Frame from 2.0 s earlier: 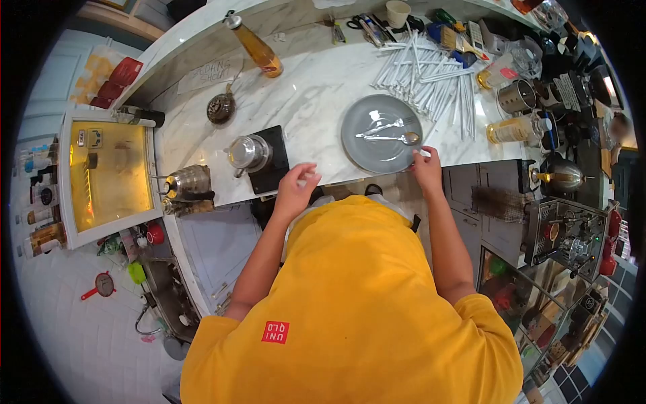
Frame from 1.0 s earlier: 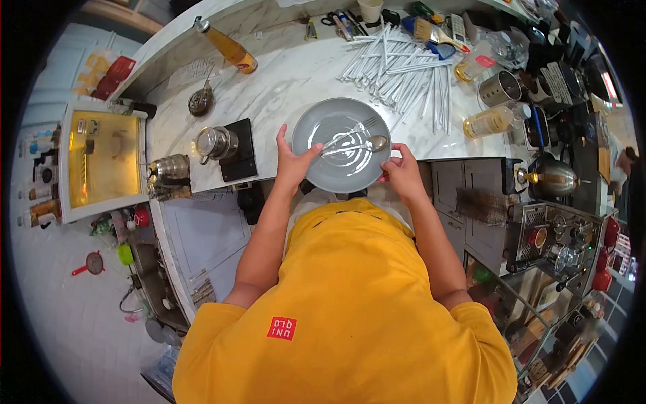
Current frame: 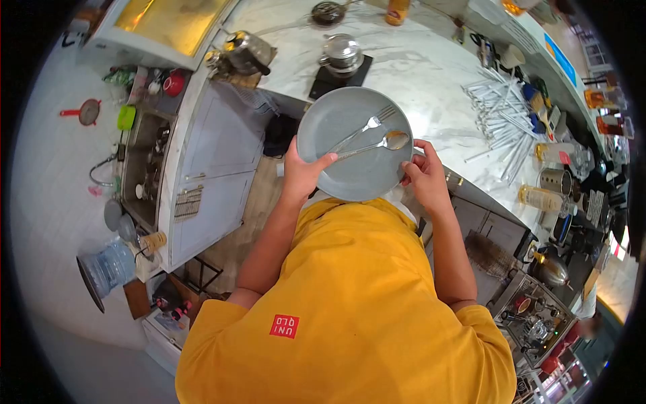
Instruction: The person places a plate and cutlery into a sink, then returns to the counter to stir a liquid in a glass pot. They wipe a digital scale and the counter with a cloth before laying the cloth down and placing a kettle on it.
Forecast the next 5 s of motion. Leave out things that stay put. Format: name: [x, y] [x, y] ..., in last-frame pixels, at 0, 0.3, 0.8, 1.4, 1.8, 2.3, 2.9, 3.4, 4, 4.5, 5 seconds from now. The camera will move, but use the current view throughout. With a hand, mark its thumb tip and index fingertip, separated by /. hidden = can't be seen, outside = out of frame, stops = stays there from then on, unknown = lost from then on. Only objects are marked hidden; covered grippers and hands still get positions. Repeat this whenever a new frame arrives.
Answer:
gray round plate: [355, 143] [301, 148] [240, 149] [200, 126] [181, 116] [162, 114] [151, 119] [153, 114] [151, 105] [144, 107] [121, 85]
metal fork and spoon: [367, 138] [313, 140] [247, 141] [203, 117] [183, 107] [164, 108] [149, 114] [150, 111] [129, 118] stops
left hand: [336, 157]/[318, 133] [278, 164]/[262, 144] [218, 166]/[207, 152] [181, 142]/[171, 137] [160, 131]/[154, 129] [139, 128]/[134, 122] [139, 127]/[135, 127] [139, 126]/[137, 125] [123, 131]/[123, 132] [128, 139]/[130, 140] [127, 134]/[129, 134]
right hand: [404, 164]/[407, 144] [347, 159]/[350, 138] [269, 152]/[271, 135] [218, 111]/[220, 97] [192, 104]/[193, 89] [162, 113]/[166, 100] [149, 117]/[153, 104] [151, 114]/[156, 101] [147, 103]/[153, 90] [142, 102]/[141, 90] [120, 81]/[115, 72]

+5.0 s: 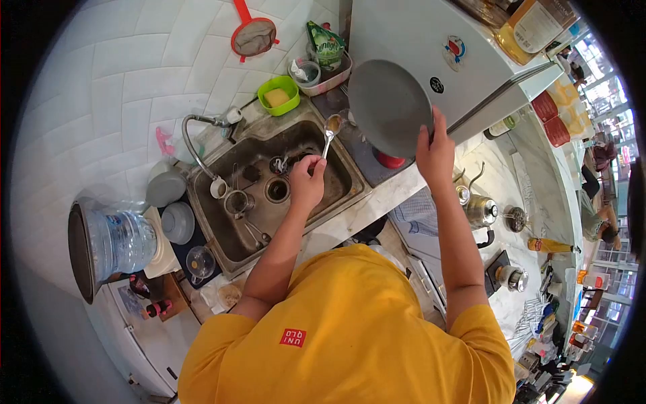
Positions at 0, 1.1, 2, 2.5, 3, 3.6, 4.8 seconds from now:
gray round plate: [391, 108] [364, 61] [362, 77] [357, 78] [370, 78] [369, 80] [379, 76]
metal fork and spoon: [328, 141] [306, 145] [309, 148] [308, 152] [310, 155] [310, 155] [325, 144]
left hand: [323, 162]/[320, 162] [302, 162]/[303, 164] [304, 165]/[305, 167] [304, 170]/[305, 171] [305, 173]/[306, 174] [305, 173]/[305, 174] [319, 159]/[318, 162]
right hand: [425, 130]/[432, 107] [384, 67]/[382, 46] [385, 88]/[375, 63] [383, 91]/[368, 66] [393, 85]/[392, 65] [391, 84]/[396, 72] [410, 91]/[415, 82]

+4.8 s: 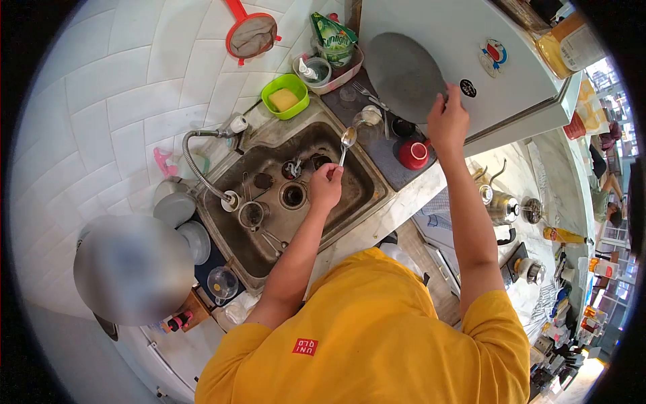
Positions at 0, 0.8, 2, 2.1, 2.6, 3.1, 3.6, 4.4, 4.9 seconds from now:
gray round plate: [406, 78] [380, 172] [335, 174] [336, 172] [340, 174] [355, 30] outside outside [334, 8]
metal fork and spoon: [344, 150] [303, 179] [290, 183] [291, 182] [289, 183] [296, 180] [297, 175] [292, 176] [283, 170]
left hand: [340, 168]/[339, 170] [304, 196]/[306, 197] [292, 199]/[294, 200] [292, 198]/[293, 197] [291, 198]/[293, 200] [298, 195]/[301, 197] [298, 191]/[302, 193] [294, 191]/[297, 194] [285, 184]/[288, 187]
right hand: [441, 95]/[446, 86] [421, 186]/[425, 176] [371, 180]/[371, 173] [372, 179]/[373, 171] [377, 178]/[381, 167] [409, 8]/outside outside outside outside

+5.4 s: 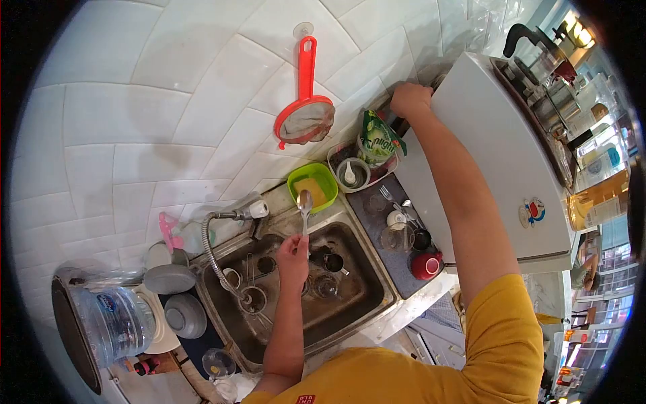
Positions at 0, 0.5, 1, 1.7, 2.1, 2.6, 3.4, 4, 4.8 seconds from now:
gray round plate: [389, 111] [389, 113] [386, 114] [394, 117] [399, 119] stops
metal fork and spoon: [305, 216] [308, 189] [306, 188] [311, 186] [352, 178] [387, 189] [408, 177] [398, 183] [403, 202]
left hand: [304, 236]/[306, 237] [308, 210]/[310, 212] [305, 208]/[305, 210] [311, 212]/[311, 211] [354, 210]/[352, 208] [394, 216]/[392, 210] [360, 258]/[355, 250] [349, 266]/[345, 260] [338, 278]/[336, 272]
right hand: [401, 101]/[404, 99] [402, 104]/[402, 99] [400, 105]/[400, 99] [392, 100]/[393, 94] [392, 175]/[389, 182] [402, 196]/[402, 204] [413, 189]/[416, 190] [411, 198]/[410, 197] [441, 231]/[447, 228]

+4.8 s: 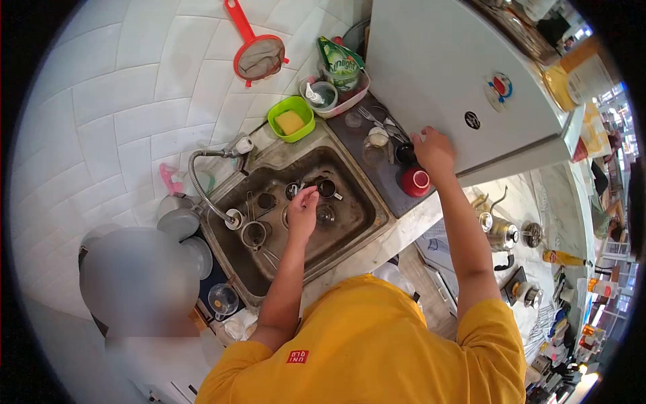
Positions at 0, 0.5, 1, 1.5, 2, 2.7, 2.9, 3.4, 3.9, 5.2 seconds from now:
glass teapot with dark contents: [533, 234] [533, 234] [533, 234] [533, 234] [533, 234] [533, 234] [533, 234] [533, 234] [532, 234] [563, 292]
long metal bar spoon: hidden hidden hidden hidden [551, 251] [551, 251] [551, 251] [551, 251] [551, 251] [574, 330]
left hand: [316, 193]/[316, 188] [367, 243]/[367, 237] [421, 268]/[420, 260] [467, 301]/[466, 294] [498, 307]/[498, 301] [522, 293]/[521, 288] [521, 290]/[520, 285] [527, 277]/[526, 270] [529, 237]/[523, 225] [557, 297]/[559, 297]
right hand: [415, 135]/[425, 134] [451, 248]/[455, 247] [483, 288]/[485, 285] [512, 318]/[513, 311] [536, 317]/[551, 306] [540, 309]/[552, 297] [544, 310]/[550, 306] [519, 304]/[526, 299] [555, 259]/[550, 254] [574, 333]/[577, 331]

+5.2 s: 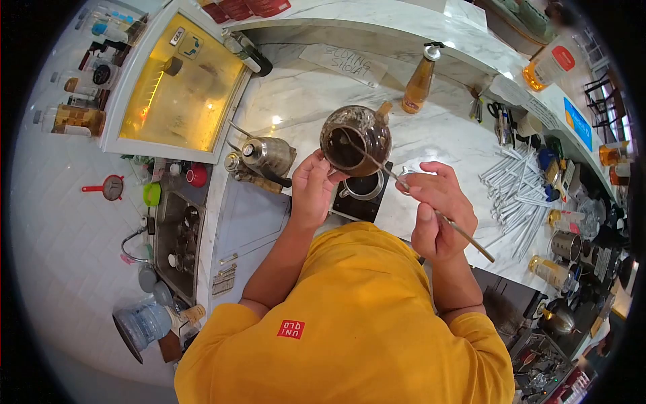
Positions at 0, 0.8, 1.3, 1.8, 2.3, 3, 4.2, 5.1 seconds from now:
glass teapot with dark contents: [355, 140] [369, 161] [334, 147] [326, 150] [324, 152] [342, 170] [340, 151] [323, 151]
long metal bar spoon: [414, 192] [433, 199] [433, 189] [408, 215] [422, 209] [392, 252] [420, 186] [408, 215]
left hand: [323, 162]/[335, 157] [337, 179]/[336, 194] [311, 165]/[317, 176] [305, 167]/[312, 177] [304, 170]/[310, 181] [308, 193]/[317, 198] [317, 169]/[322, 178] [305, 168]/[310, 179]
right hand: [418, 200]/[412, 192] [463, 213]/[448, 201] [485, 220]/[471, 208] [420, 227]/[408, 220] [438, 222]/[426, 212] [413, 272]/[400, 262] [452, 201]/[436, 188] [421, 226]/[410, 217]

